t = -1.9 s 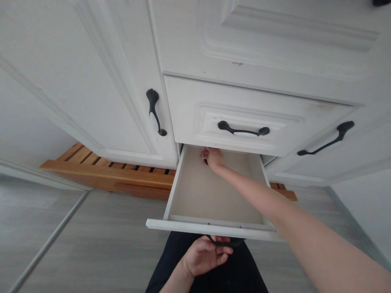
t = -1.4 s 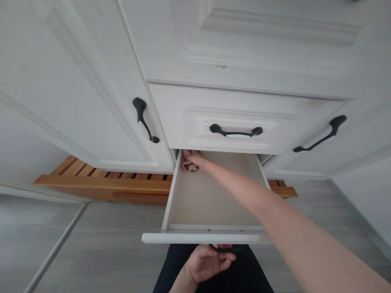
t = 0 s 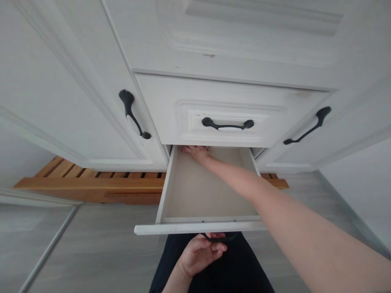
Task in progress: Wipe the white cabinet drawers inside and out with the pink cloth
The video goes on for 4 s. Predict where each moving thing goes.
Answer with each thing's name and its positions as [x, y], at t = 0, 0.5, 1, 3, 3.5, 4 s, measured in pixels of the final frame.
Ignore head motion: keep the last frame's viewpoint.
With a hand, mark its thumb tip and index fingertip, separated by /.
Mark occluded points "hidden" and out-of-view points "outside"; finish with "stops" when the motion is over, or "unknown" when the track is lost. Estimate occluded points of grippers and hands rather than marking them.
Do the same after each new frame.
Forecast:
pink cloth with red pattern: [191, 150] [231, 150] [234, 153] [239, 173] [236, 181] hidden
right hand: [191, 151]/[182, 151] [236, 153]/[227, 150] [238, 154]/[231, 150] [240, 175]/[240, 174] [236, 170]/[235, 169] unknown

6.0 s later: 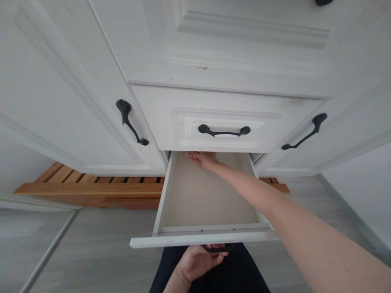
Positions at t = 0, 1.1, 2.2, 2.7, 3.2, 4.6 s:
pink cloth with red pattern: [192, 156] [218, 156] [221, 158] [225, 159] hidden [174, 217]
left hand: [209, 253]/[214, 246] [216, 259]/[224, 246] [207, 254]/[207, 246] [206, 252]/[208, 247] stops
right hand: [192, 158]/[189, 154] [219, 152]/[216, 154] [226, 159]/[221, 158] [220, 164]/[220, 160] unknown

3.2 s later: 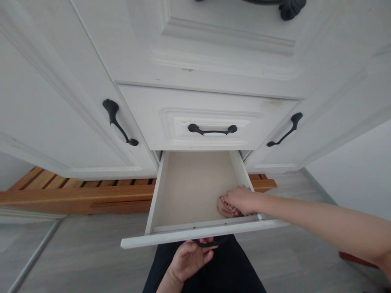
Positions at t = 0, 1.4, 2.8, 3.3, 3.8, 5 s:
pink cloth with red pattern: hidden [166, 217] hidden [247, 210] [278, 208] [196, 220]

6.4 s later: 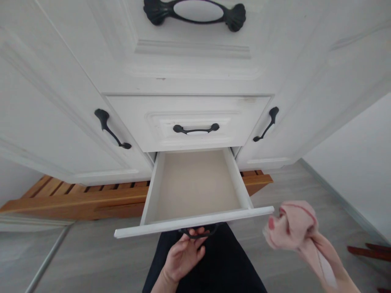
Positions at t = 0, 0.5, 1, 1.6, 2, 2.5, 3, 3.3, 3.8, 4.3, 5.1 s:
pink cloth with red pattern: hidden [245, 218] [128, 237] [102, 247] [129, 239] [132, 227] [153, 188] [138, 176] [176, 160] [234, 158] [227, 182]
white drawer with black handle: [194, 191] [198, 188] [196, 189] [194, 190] [196, 189] [195, 183] [197, 168] [194, 164] [198, 163] [196, 163] [195, 161]

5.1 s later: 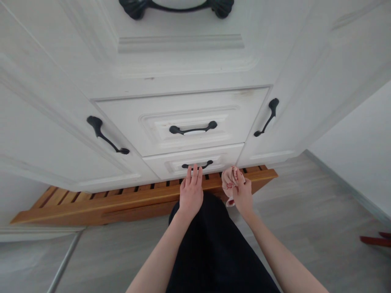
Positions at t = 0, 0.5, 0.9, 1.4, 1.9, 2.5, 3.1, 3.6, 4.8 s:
pink cloth with red pattern: [231, 181] [239, 154] [232, 169] [184, 154] [154, 172] [190, 174] [243, 167] [180, 179] [228, 155]
left hand: [198, 186]/[202, 168] [196, 185]/[202, 167] [196, 185]/[202, 167] [197, 219]/[201, 204] [199, 219]/[203, 211] [199, 218]/[202, 206] stops
right hand: [236, 186]/[238, 171] [242, 161]/[249, 147] [235, 174]/[239, 161] [187, 163]/[186, 150] [153, 178]/[144, 173] [184, 180]/[177, 181] [240, 175]/[231, 170] [185, 187]/[174, 182] [231, 159]/[231, 148]

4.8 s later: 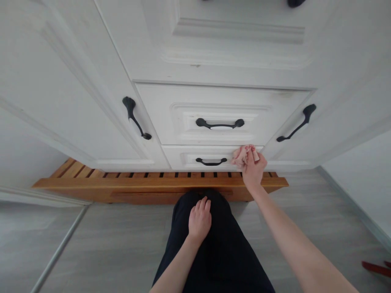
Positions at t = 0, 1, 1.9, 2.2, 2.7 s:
pink cloth with red pattern: [244, 155] [180, 158] [248, 171] [266, 158] [235, 169]
right hand: [246, 160]/[247, 149] [181, 167]/[174, 159] [254, 179]/[249, 170] [266, 170]/[271, 157] [237, 175]/[231, 168]

